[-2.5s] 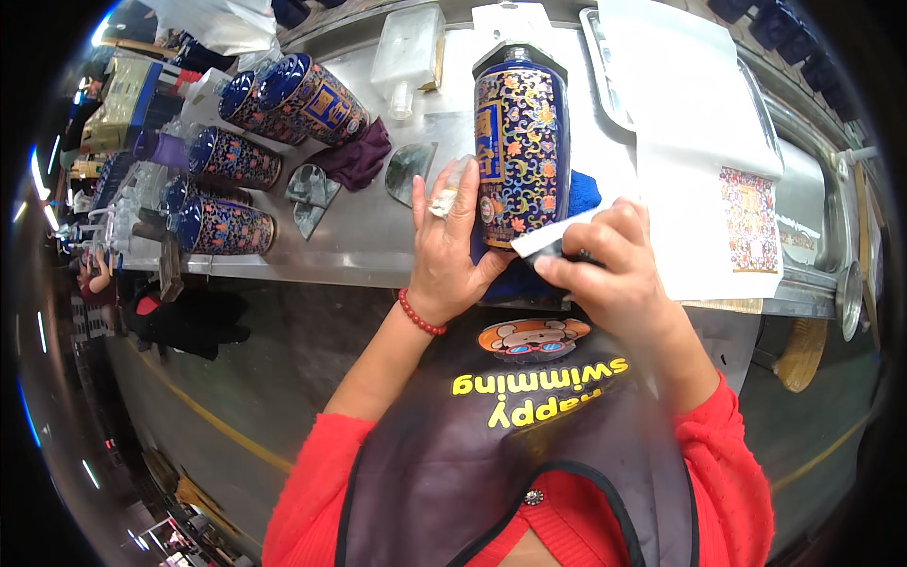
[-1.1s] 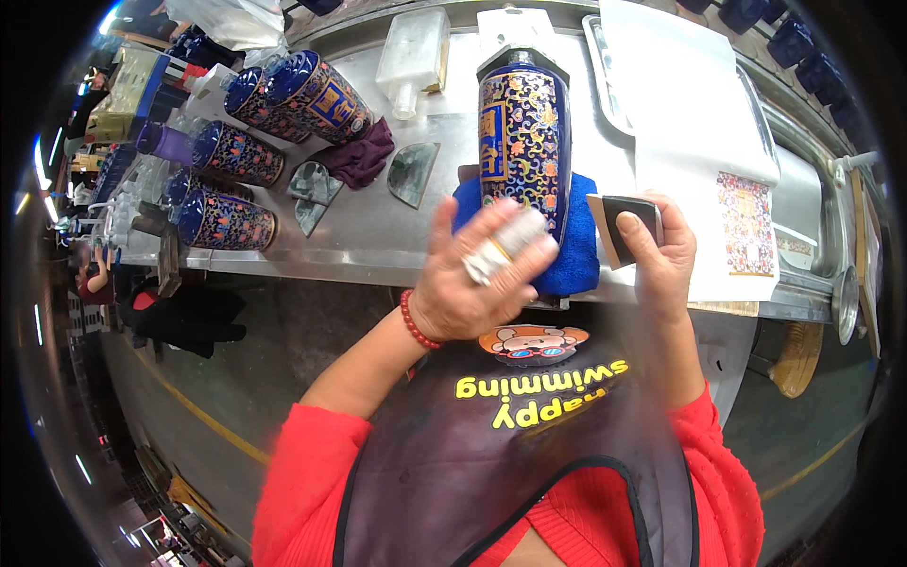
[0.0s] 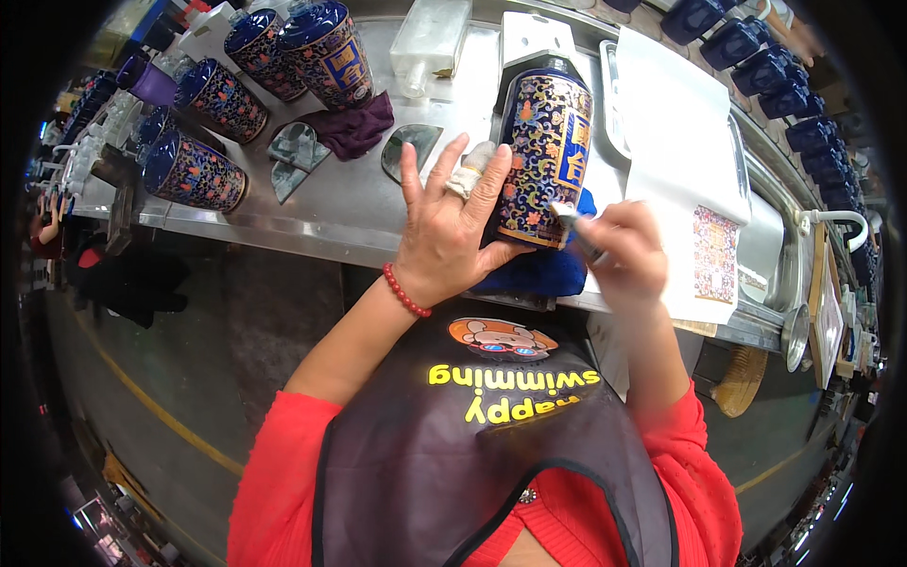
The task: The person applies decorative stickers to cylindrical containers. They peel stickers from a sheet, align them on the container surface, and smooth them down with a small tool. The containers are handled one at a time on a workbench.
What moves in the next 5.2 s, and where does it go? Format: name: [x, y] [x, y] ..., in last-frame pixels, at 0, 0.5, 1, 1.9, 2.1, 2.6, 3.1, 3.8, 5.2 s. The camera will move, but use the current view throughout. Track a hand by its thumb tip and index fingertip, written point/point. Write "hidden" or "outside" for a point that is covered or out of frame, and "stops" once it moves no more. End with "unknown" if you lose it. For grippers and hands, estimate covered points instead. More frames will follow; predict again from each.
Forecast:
black squeegee with pale edge: [575, 230] [568, 269] [549, 286] [602, 241] [599, 242] [598, 247] stops
left hand: [529, 247]/[504, 147] [528, 252]/[494, 142] [512, 229]/[495, 144] [559, 306]/[564, 226] [544, 304]/[525, 216] [579, 266]/[525, 141] [593, 207]/[538, 95] [561, 167]/[519, 84] [539, 149]/[512, 84]
right hand: [564, 270]/[569, 250] [556, 287]/[559, 271] [553, 277]/[556, 267] [601, 231]/[608, 221] [597, 226]/[604, 219] [592, 234]/[602, 224] [587, 238]/[599, 227] stops

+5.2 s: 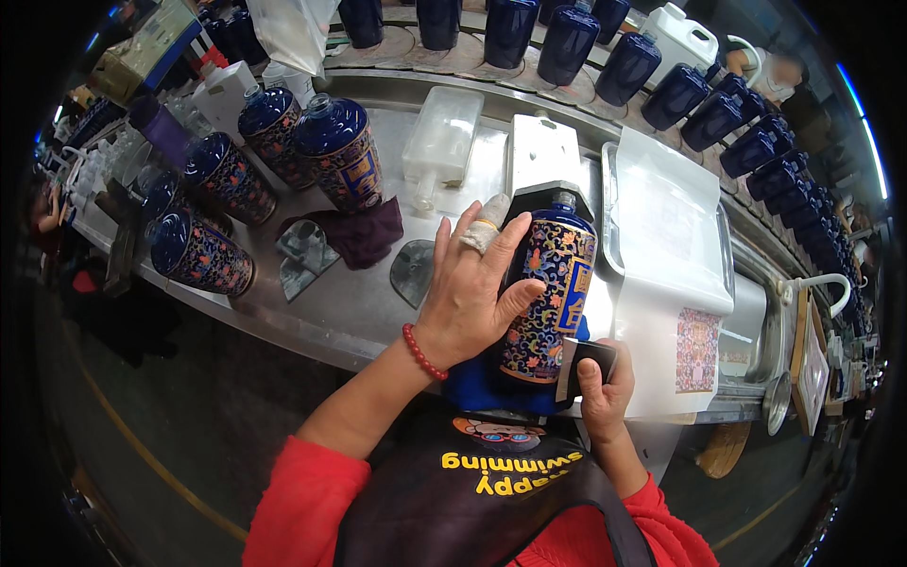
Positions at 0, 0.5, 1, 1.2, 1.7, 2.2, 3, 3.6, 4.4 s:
black squeegee with pale edge: [585, 367] [590, 368] [594, 377] [594, 378] [671, 289] [596, 181] [590, 181] [622, 211] [642, 285]
left hand: [544, 291]/[522, 216] [514, 220]/[529, 210] [523, 240]/[543, 213] [523, 238]/[541, 215] [523, 231]/[526, 211] [552, 246]/[535, 226] [543, 236]/[537, 220] [540, 226]/[543, 216] [595, 330]/[582, 234]
right hand: [579, 361]/[589, 348] [587, 362]/[594, 350] [594, 373]/[598, 357] [593, 374]/[598, 359] [661, 284]/[665, 261] [567, 181]/[554, 166] [563, 176]/[559, 165] [605, 195]/[604, 177] [644, 273]/[653, 252]

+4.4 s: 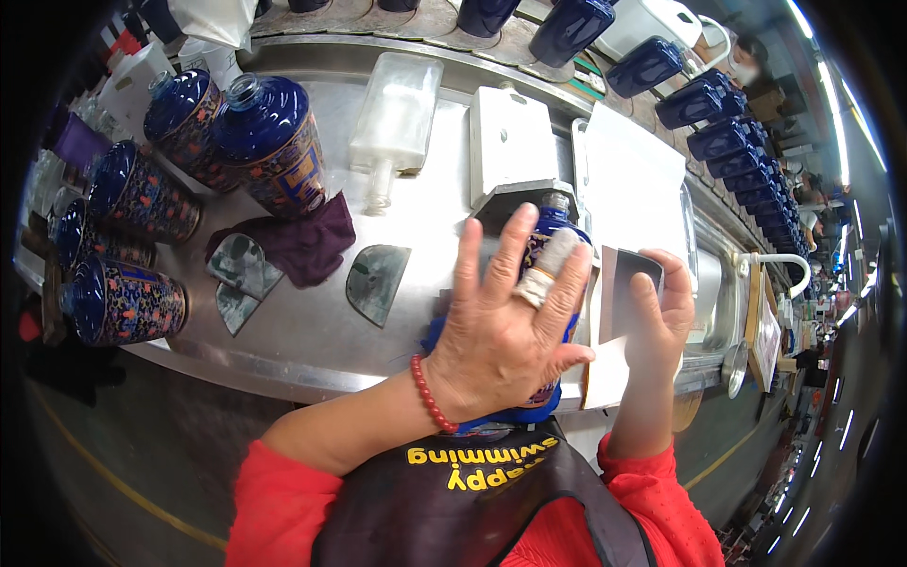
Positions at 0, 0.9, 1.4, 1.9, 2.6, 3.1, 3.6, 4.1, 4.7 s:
black squeegee with pale edge: [629, 291] [583, 326] [569, 362] [597, 353] [583, 358] [589, 353] [601, 328] [559, 274] [586, 249]
left hand: [594, 354]/[582, 249] [511, 385]/[473, 304] [523, 388]/[481, 304] [516, 393]/[474, 300] [515, 380]/[471, 283] [553, 424]/[545, 340] [554, 385]/[539, 267] [512, 383]/[498, 307] [511, 384]/[493, 310]
right hand: [634, 280]/[641, 255] [547, 363]/[534, 357] [574, 349]/[584, 323] [607, 340]/[609, 312] [591, 347]/[595, 319] [591, 345]/[600, 316] [605, 313]/[610, 283] [558, 308]/[569, 294] [566, 301]/[566, 289]

